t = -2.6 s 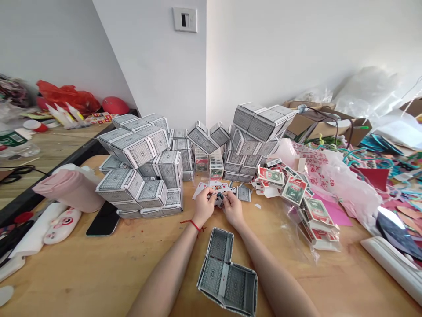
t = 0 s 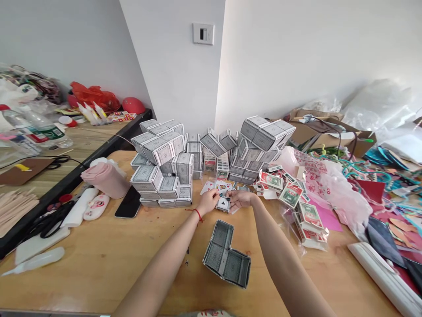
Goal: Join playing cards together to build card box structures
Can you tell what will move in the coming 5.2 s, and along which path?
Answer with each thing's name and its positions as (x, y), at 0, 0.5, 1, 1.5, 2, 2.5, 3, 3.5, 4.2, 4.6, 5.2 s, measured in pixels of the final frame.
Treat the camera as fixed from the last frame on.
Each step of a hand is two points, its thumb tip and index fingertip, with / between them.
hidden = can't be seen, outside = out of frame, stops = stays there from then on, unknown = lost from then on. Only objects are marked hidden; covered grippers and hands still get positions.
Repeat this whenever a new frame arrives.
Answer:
folded interlocked pair of playing cards: (224, 203) (223, 206) (223, 204) (222, 206) (221, 205) (222, 206) (220, 209) (218, 205) (221, 195) stops
left hand: (219, 196)/(218, 199) (219, 197)/(219, 200) (219, 198)/(218, 203) (220, 198)/(217, 204) (218, 198)/(217, 204) (219, 198)/(217, 203) (220, 201)/(215, 208) (217, 204)/(213, 209) (220, 200)/(217, 202) (217, 199)/(214, 200) (214, 197)/(215, 188)
right hand: (228, 202)/(228, 198) (226, 203)/(226, 203) (225, 203)/(225, 204) (225, 203)/(224, 204) (225, 206)/(226, 206) (220, 203)/(222, 206) (220, 205)/(220, 209) (223, 204)/(222, 206) (224, 197)/(224, 197) (223, 196)/(224, 199) (221, 197)/(223, 201)

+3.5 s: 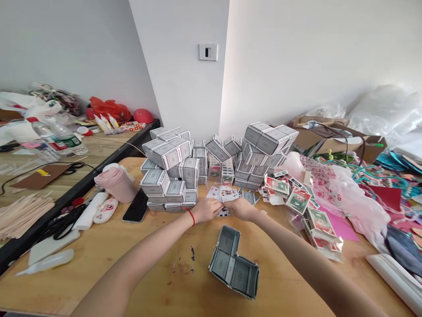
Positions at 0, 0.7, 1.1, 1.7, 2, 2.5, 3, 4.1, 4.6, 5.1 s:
folded interlocked pair of playing cards: (224, 210) (227, 200) (224, 200) (224, 198) (223, 200) (224, 203) (225, 202) (236, 196) (232, 198) (227, 201)
left hand: (223, 209)/(219, 214) (225, 205)/(222, 207) (222, 204)/(220, 205) (219, 202)/(220, 193) (218, 202)/(218, 191) (218, 200)/(222, 194) (219, 200)/(223, 193) (217, 198)/(217, 193) (230, 212)/(229, 210) (227, 208)/(228, 206)
right hand: (229, 209)/(228, 212) (230, 202)/(229, 202) (228, 201)/(229, 204) (226, 202)/(229, 207) (228, 201)/(227, 206) (228, 202)/(225, 202) (228, 201)/(225, 200) (241, 193)/(234, 192) (237, 195)/(233, 194) (230, 198)/(227, 193)

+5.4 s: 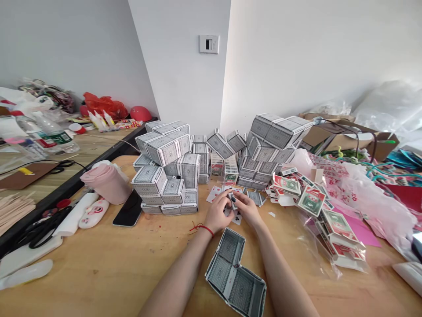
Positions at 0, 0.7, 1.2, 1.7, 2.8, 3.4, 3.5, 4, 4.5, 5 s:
left hand: (230, 211)/(233, 209) (231, 213)/(234, 211) (231, 215)/(233, 214) (230, 201)/(227, 206) (232, 212)/(232, 193) (234, 212)/(233, 195) (233, 210)/(232, 193) (226, 206)/(226, 191) stops
right hand: (235, 201)/(232, 193) (234, 203)/(233, 197) (235, 202)/(237, 193) (230, 208)/(234, 188) (239, 206)/(233, 189) (239, 207)/(235, 188) (238, 206)/(235, 187) (236, 199)/(231, 202) stops

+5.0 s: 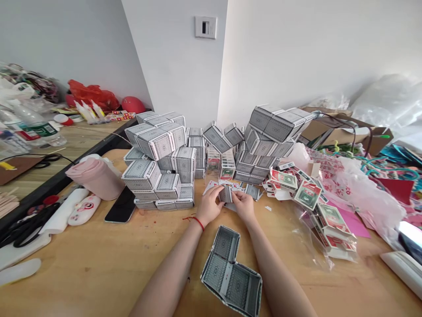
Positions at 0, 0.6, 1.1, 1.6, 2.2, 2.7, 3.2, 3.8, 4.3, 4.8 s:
folded interlocked pair of playing cards: (226, 194) (224, 192) (224, 191) (224, 189) (224, 194) (222, 195) (261, 190) (254, 190) stops
black-suit playing card: hidden hidden hidden hidden hidden hidden (229, 196) (221, 194) stops
left hand: (222, 203)/(225, 188) (219, 200)/(222, 186) (220, 200)/(222, 185) (224, 198)/(221, 183) (218, 192)/(219, 194) (218, 190)/(215, 200) (231, 209)/(224, 192) (219, 196)/(218, 191) (217, 194)/(216, 190) (216, 193)/(215, 190)
right hand: (231, 193)/(227, 195) (230, 195)/(229, 196) (228, 197)/(227, 193) (230, 194)/(232, 193) (223, 201)/(225, 196) (224, 198)/(222, 197) (255, 191)/(264, 186) (232, 196)/(237, 187) (230, 199)/(233, 188) (230, 201)/(231, 190)

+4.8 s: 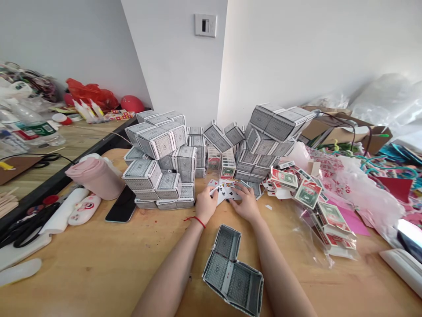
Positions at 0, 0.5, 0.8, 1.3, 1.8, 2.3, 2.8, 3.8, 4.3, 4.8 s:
five of clubs playing card: (232, 192) (233, 190) (235, 191) (238, 183) (229, 192) stops
left hand: (216, 192)/(216, 190) (215, 191)/(215, 188) (215, 191)/(217, 187) (219, 191)/(221, 187) (222, 192)/(222, 186) (221, 190)/(222, 187) (220, 189)/(222, 190) (222, 193)/(224, 189) (221, 193)/(224, 190) (222, 194)/(224, 192)
right hand: (230, 200)/(232, 189) (233, 195)/(229, 191) (243, 190)/(239, 189) (250, 189)/(245, 188) (234, 193)/(235, 185) (235, 191)/(233, 188) (235, 191)/(235, 190) (233, 193)/(233, 194) stops

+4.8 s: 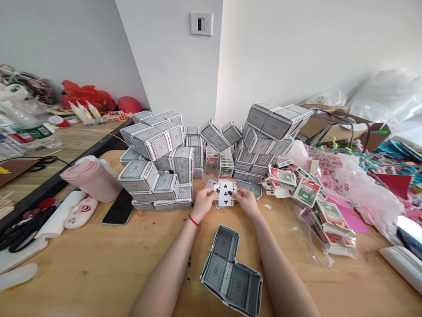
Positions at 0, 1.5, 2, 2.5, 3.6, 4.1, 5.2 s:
left hand: (220, 194)/(223, 193) (218, 192)/(221, 193) (221, 196)/(224, 192) (223, 195)/(222, 193) (218, 191)/(218, 202) (221, 193)/(220, 202) (218, 192)/(219, 194)

